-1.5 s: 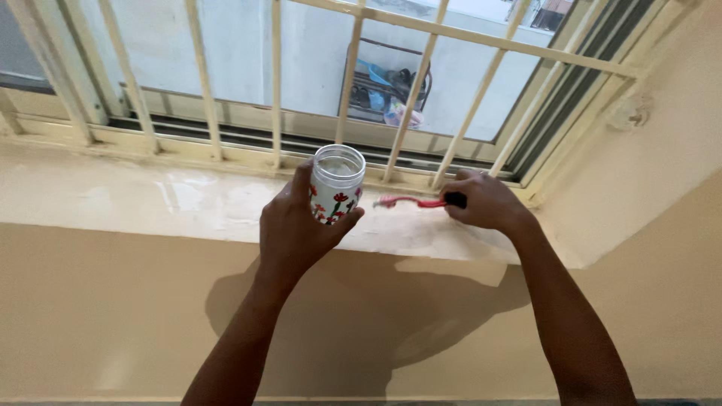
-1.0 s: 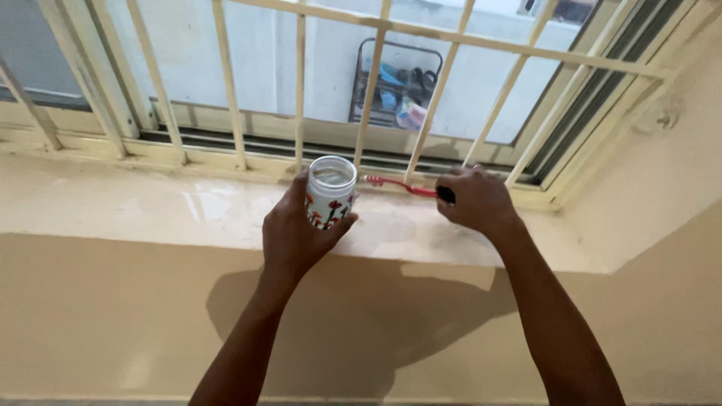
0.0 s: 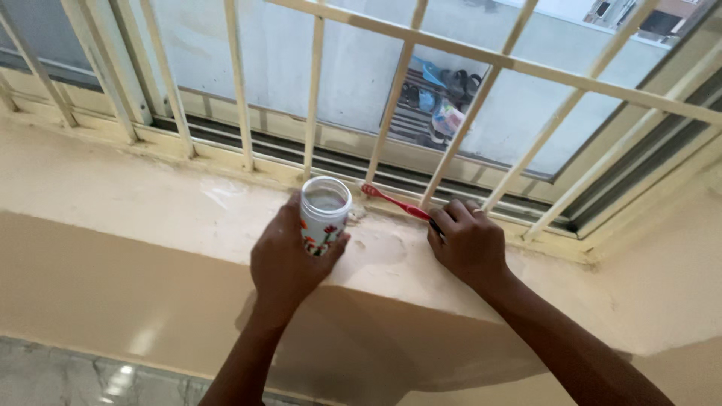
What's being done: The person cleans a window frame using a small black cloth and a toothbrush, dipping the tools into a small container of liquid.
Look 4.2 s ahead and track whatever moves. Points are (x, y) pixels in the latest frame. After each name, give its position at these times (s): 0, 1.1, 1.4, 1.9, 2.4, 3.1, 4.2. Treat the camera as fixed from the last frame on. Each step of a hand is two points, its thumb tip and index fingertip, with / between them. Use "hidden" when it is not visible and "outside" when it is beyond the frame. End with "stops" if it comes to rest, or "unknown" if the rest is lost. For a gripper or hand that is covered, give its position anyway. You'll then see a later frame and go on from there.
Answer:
small white floral jar: (324, 215) (344, 160) (355, 154) (343, 135) (352, 144) (374, 155) (330, 142)
red and white toothbrush: (411, 210) (522, 146) (438, 103) (414, 92) (408, 106) outside outside
small black cloth: (437, 229) (516, 216) (517, 218) (520, 221) (430, 217) (406, 101) (588, 268)
left hand: (345, 235)/(299, 192) (364, 192)/(331, 121) (377, 192)/(343, 116) (368, 173)/(331, 95) (379, 179)/(341, 105) (395, 187)/(362, 120) (347, 180)/(320, 105)
right hand: (432, 227)/(433, 217) (510, 221)/(519, 217) (445, 161)/(455, 153) (508, 209)/(528, 210) (431, 200)/(431, 201) (391, 116)/(383, 98) (580, 271)/(591, 244)

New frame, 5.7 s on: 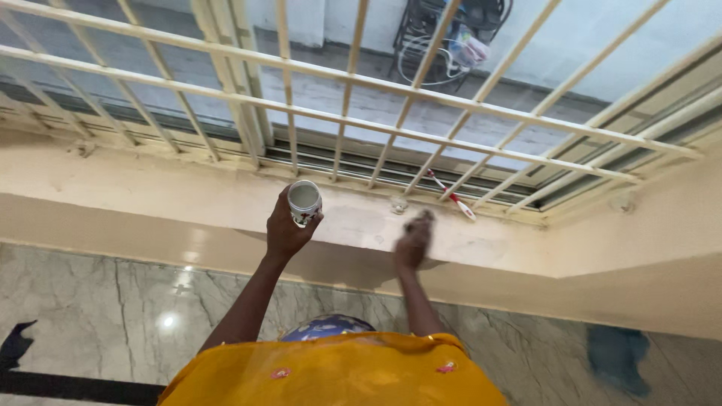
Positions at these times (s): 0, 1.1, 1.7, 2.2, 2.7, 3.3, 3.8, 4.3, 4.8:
small white floral jar: (303, 202) (231, 200) (208, 195) (178, 195) (108, 187) (61, 185) outside outside outside
small black cloth: (417, 223) (385, 214) (304, 187) (285, 184) (225, 174) (303, 195) (161, 179) (103, 171) (39, 164)
left hand: (322, 214)/(295, 184) (253, 206)/(216, 184) (233, 200)/(188, 181) (206, 197)/(159, 183) (139, 190)/(90, 174) (92, 190)/(39, 169) (33, 185)/outside outside outside
right hand: (419, 231)/(419, 222) (378, 225)/(379, 217) (301, 201)/(300, 194) (263, 214)/(278, 188) (195, 205)/(219, 177) (301, 204)/(304, 198) (169, 192)/(166, 186) (104, 175)/(104, 170) (36, 167)/(39, 167)

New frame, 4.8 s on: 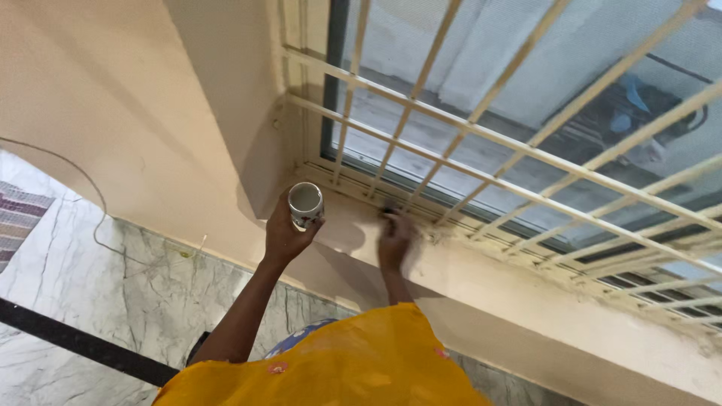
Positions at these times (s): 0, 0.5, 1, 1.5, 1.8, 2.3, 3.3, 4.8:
small white floral jar: (306, 204) (292, 197) (289, 197) (287, 191) (291, 194) (296, 195) (288, 195) (354, 203)
small black cloth: (389, 217) (369, 194) (316, 165) (319, 197) (317, 175) (344, 184) (361, 192) (343, 258)
left hand: (324, 219)/(298, 187) (310, 210)/(283, 178) (307, 210)/(281, 180) (306, 206)/(280, 176) (309, 210)/(283, 177) (316, 210)/(287, 177) (307, 210)/(281, 178) (364, 222)/(350, 188)
right hand: (387, 219)/(387, 219) (358, 201)/(358, 194) (321, 176)/(313, 167) (315, 212)/(308, 200) (317, 186)/(313, 173) (339, 195)/(339, 177) (361, 201)/(359, 192) (348, 268)/(341, 256)

